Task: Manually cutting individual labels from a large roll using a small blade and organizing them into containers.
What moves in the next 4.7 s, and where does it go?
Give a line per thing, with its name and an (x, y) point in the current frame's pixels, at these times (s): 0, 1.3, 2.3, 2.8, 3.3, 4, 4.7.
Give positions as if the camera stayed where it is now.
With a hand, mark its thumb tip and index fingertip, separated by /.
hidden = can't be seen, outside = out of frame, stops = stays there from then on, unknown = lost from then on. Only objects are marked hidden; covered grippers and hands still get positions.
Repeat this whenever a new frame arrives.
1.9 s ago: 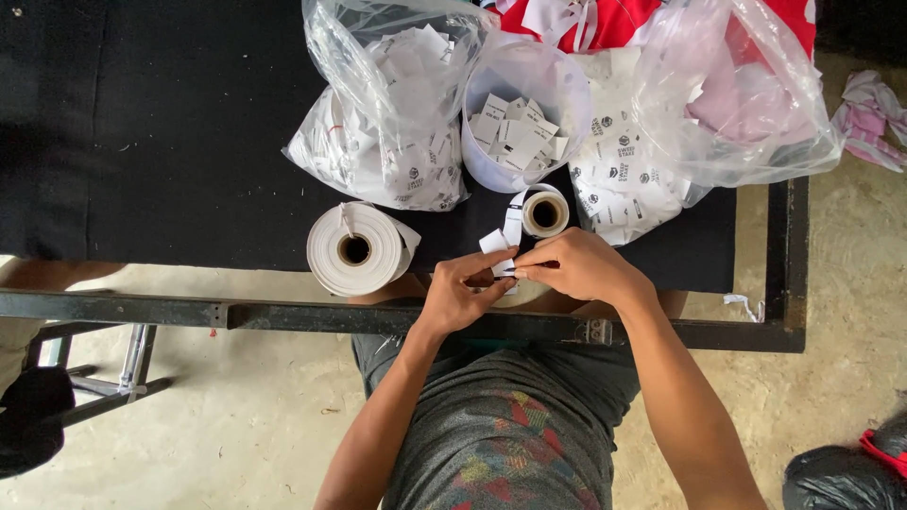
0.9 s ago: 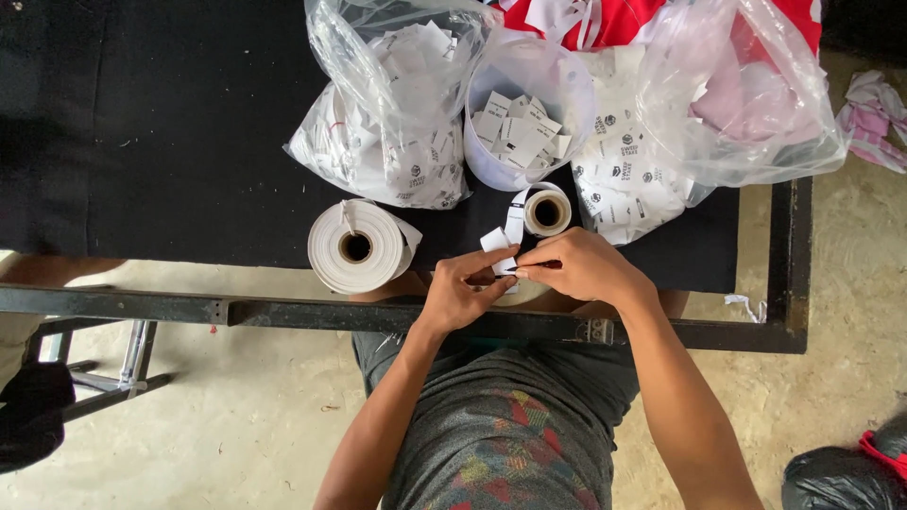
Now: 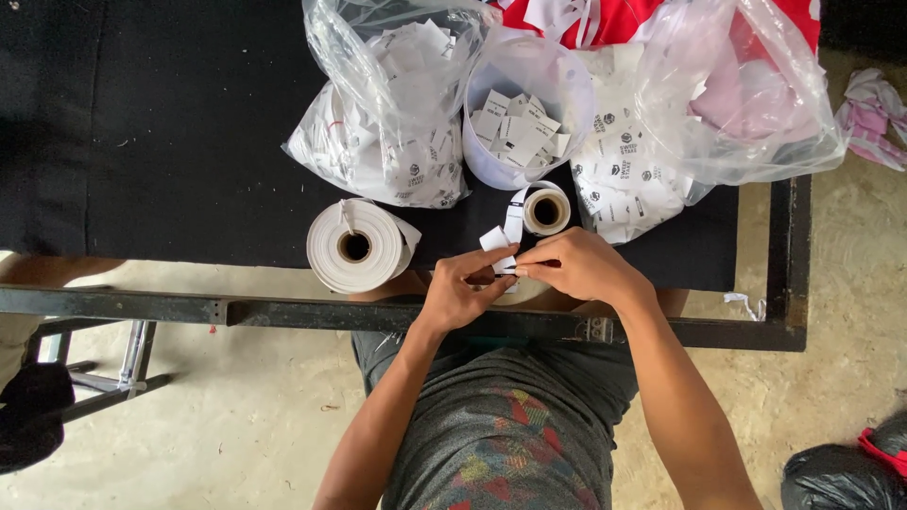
black thread snips: hidden (524, 265) (544, 274) (538, 276) stops
cut white label: hidden hidden hidden (512, 265) (517, 261) (508, 104) hidden
left hand: (517, 278)/(521, 244) (515, 278)/(514, 242) (515, 275)/(518, 246) (480, 243)/(474, 215) (511, 265)/(510, 259) (512, 163)/(519, 132) (501, 179)/(511, 138)
right hand: (523, 268)/(510, 267) (517, 277)/(519, 263) (513, 272)/(511, 269) (513, 277)/(525, 292) (514, 279)/(526, 299) (520, 269)/(515, 278) (519, 266)/(514, 279)

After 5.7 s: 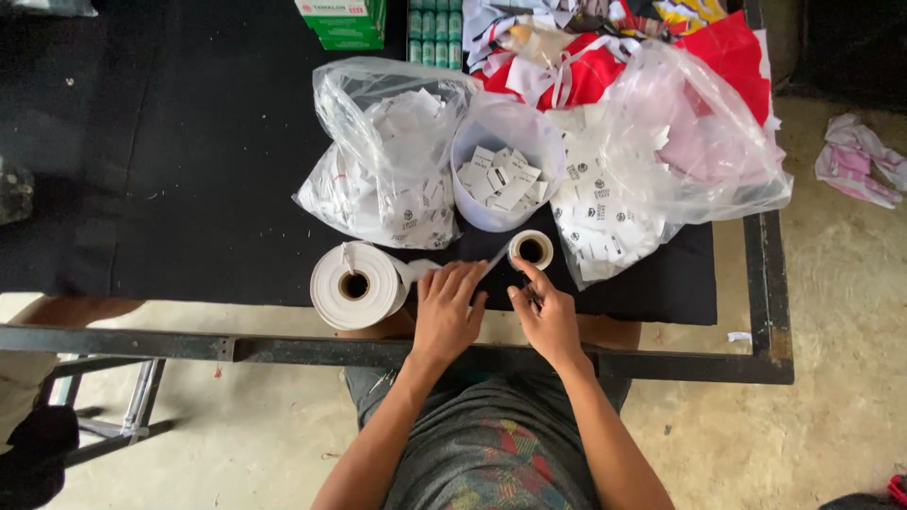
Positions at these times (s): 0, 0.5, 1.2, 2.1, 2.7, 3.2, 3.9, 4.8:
black thread snips: (533, 296) (539, 288) (545, 284) (543, 289) (550, 297) (537, 304) (527, 304) (517, 314)
white printed label strip: (483, 265) (491, 277) (516, 345) (501, 260) (517, 286) (512, 286) (500, 283) (492, 299)
left hand: (482, 291)/(488, 261) (481, 301)/(490, 289) (525, 364)/(539, 363) (485, 275)/(489, 281) (507, 302)/(506, 299) (505, 297)/(500, 288) (502, 287)/(494, 291) (487, 281)/(485, 278)
right hand: (515, 290)/(516, 262) (519, 279)/(523, 258) (526, 279)/(546, 242) (528, 282)/(538, 252) (521, 293)/(520, 292) (518, 301)/(517, 311) (510, 299)/(512, 315) (503, 319)/(508, 325)

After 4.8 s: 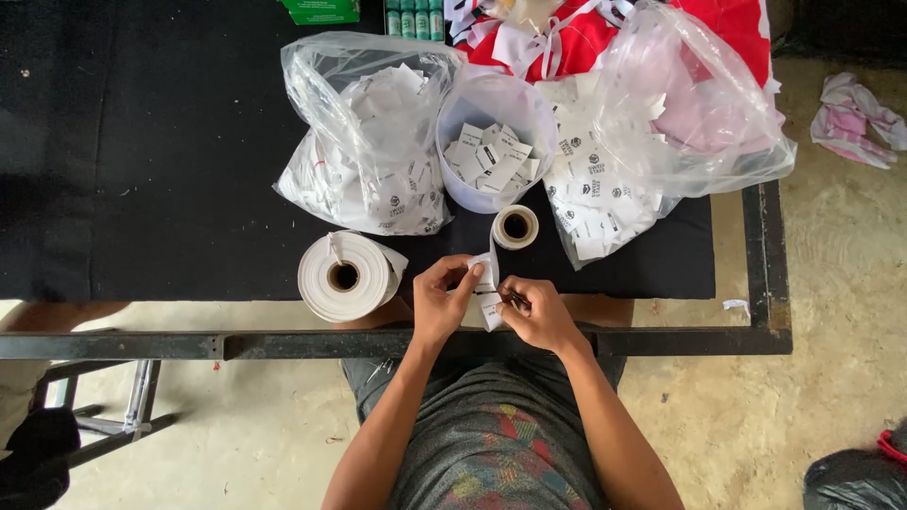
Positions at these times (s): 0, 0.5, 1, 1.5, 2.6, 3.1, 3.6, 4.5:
white printed label strip: (486, 286) (481, 284) (469, 280) (478, 274) stops
left hand: (480, 267)/(478, 264) (487, 270)/(484, 269) (469, 263)/(473, 263) (489, 272)/(488, 270) (493, 276)/(499, 274) stops
right hand: (499, 305)/(504, 310) (487, 309)/(502, 320) (506, 290)/(495, 277) (500, 284)/(492, 265) (495, 283)/(492, 268) (499, 287)/(501, 272) stops

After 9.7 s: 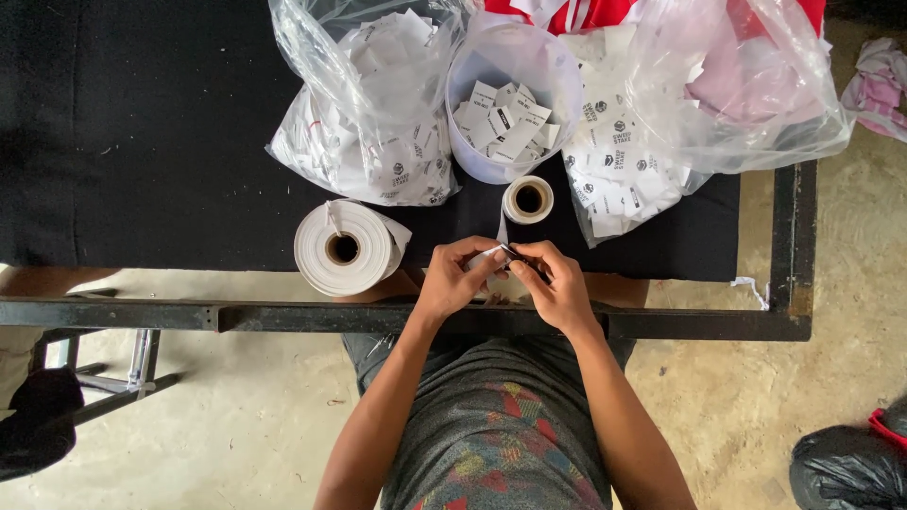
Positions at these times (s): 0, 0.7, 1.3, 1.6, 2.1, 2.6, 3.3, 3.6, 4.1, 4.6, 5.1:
black thread snips: (524, 261) (526, 260) (529, 256) (538, 250) (545, 267) (547, 270) (560, 270) (577, 248) (571, 249) (539, 249) (543, 239)
white printed label strip: (492, 252) (493, 252) (494, 251) (494, 257) (500, 259) (490, 250) (502, 276) (511, 256) (497, 255) (495, 249) (495, 245)
left hand: (505, 254)/(509, 252) (508, 256)/(511, 252) (504, 254)/(506, 251) (496, 246)/(503, 247) (501, 249)/(508, 248) (486, 235)/(494, 239) (513, 259)/(510, 252) (499, 249)/(499, 252) (503, 267)/(480, 261) (503, 262)/(478, 262) (505, 260)/(477, 265)
right hand: (513, 260)/(514, 251) (513, 260)/(513, 250) (519, 257)/(520, 243) (547, 249)/(522, 241) (514, 260)/(510, 247) (536, 258)/(517, 263) (530, 253)/(526, 253) (550, 229)/(547, 229) (546, 230)/(539, 221) (499, 252)/(500, 230) (501, 240)/(513, 209)

